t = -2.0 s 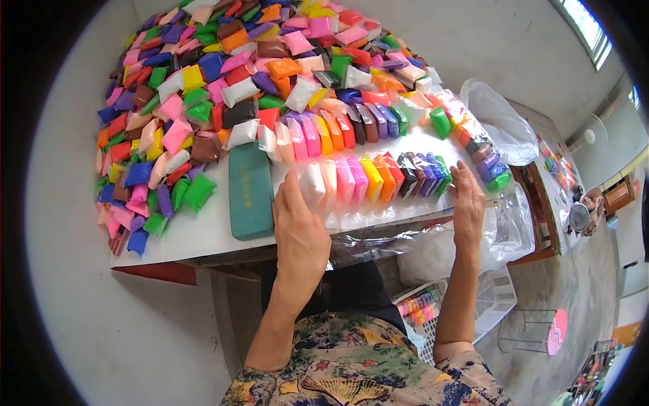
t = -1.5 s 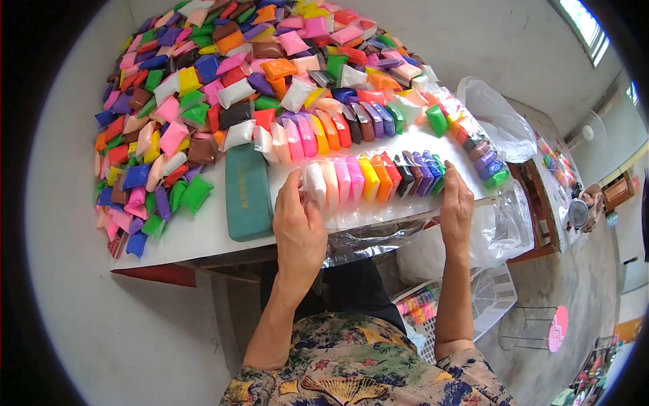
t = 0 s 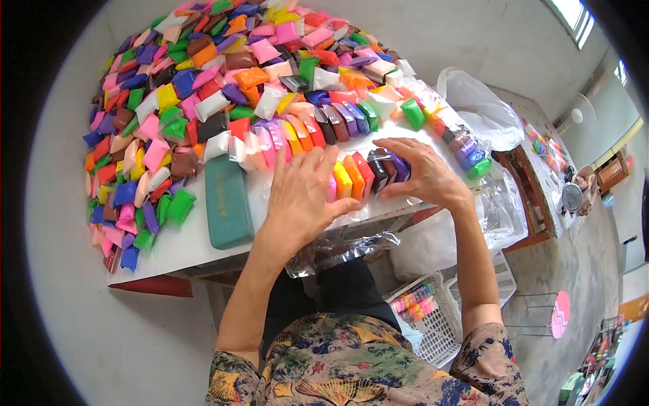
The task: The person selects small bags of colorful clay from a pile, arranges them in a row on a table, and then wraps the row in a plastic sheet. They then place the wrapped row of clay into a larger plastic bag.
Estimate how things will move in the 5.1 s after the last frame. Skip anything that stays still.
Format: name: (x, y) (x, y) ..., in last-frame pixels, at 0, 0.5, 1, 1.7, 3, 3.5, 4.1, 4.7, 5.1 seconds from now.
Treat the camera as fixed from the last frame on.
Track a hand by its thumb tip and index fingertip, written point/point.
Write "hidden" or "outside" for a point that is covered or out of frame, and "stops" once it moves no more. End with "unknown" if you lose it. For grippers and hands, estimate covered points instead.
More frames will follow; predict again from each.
left hand: (349, 204)/(332, 148) (353, 200)/(344, 143) (357, 202)/(350, 145) (344, 198)/(343, 150) (297, 215)/(284, 156) (297, 212)/(282, 155) (292, 214)/(268, 158) (286, 209)/(272, 154) (275, 194)/(276, 147)
right hand: (382, 197)/(379, 140) (380, 195)/(377, 141) (406, 197)/(400, 130) (395, 198)/(390, 140) (323, 212)/(312, 153) (320, 210)/(310, 156) (324, 214)/(304, 157) (321, 210)/(302, 158) (332, 209)/(320, 143)

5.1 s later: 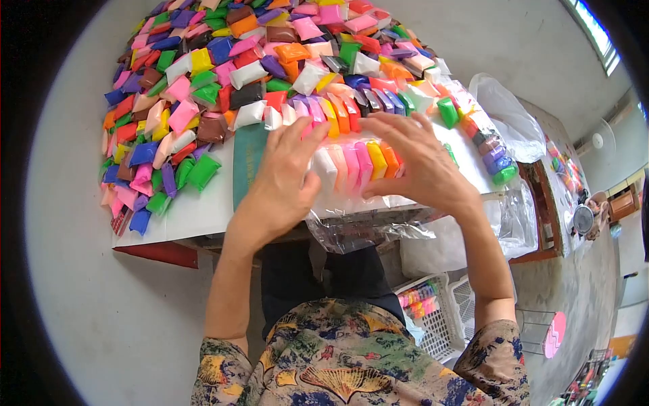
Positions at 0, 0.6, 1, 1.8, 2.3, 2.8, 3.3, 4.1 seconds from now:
clear plastic wrapping sheet: (369, 216) (369, 216) (380, 214) (377, 206) (381, 200) (379, 204) (383, 188) (386, 181)
left hand: (311, 168)/(320, 121) (322, 288)/(348, 188) (316, 233)/(328, 213) (379, 178)/(366, 110) (374, 169)/(382, 150) (383, 156)/(387, 149) (398, 208)/(388, 164) (380, 182)/(371, 178)
right hand: (368, 191)/(365, 123) (468, 210)/(453, 193) (461, 203)/(463, 194) (459, 191)/(464, 190) (459, 181)/(462, 182) (456, 181)/(458, 179) (455, 175)/(458, 175) (456, 171)/(458, 171)

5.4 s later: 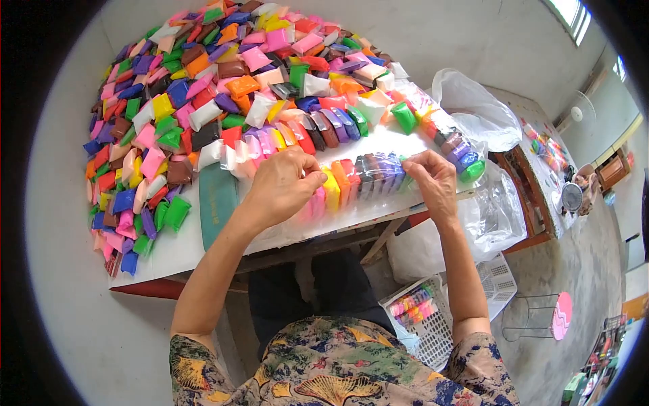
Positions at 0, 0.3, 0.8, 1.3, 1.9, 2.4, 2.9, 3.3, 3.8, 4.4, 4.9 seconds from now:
row of colorful clay packets: (342, 185) (342, 184) (342, 187) (339, 190) (338, 195) (327, 197) (322, 195) (323, 193) (325, 190) stops
clear plastic wrapping sheet: (347, 191) (347, 189) (345, 190) (337, 197) (328, 204) (323, 206) (315, 205) (316, 203) (318, 199) (338, 188) (331, 193)
left hand: (318, 176)/(307, 179) (317, 180)/(304, 182) (314, 183)/(305, 188) (318, 185)/(307, 179) (323, 185)/(313, 182) (290, 195)/(285, 181) (272, 217)/(265, 219) (267, 203)/(267, 212) (262, 202)/(255, 211) (267, 202)/(257, 209) (262, 207)/(259, 203)
right hand: (406, 163)/(406, 167) (404, 164)/(408, 167) (404, 162)/(410, 171) (357, 186)/(345, 178) (332, 195)/(329, 189) (327, 196)/(327, 188) (329, 196)/(326, 189) (330, 197)/(326, 187) (331, 198)/(328, 189) (289, 215)/(276, 202) (376, 184)/(374, 172)

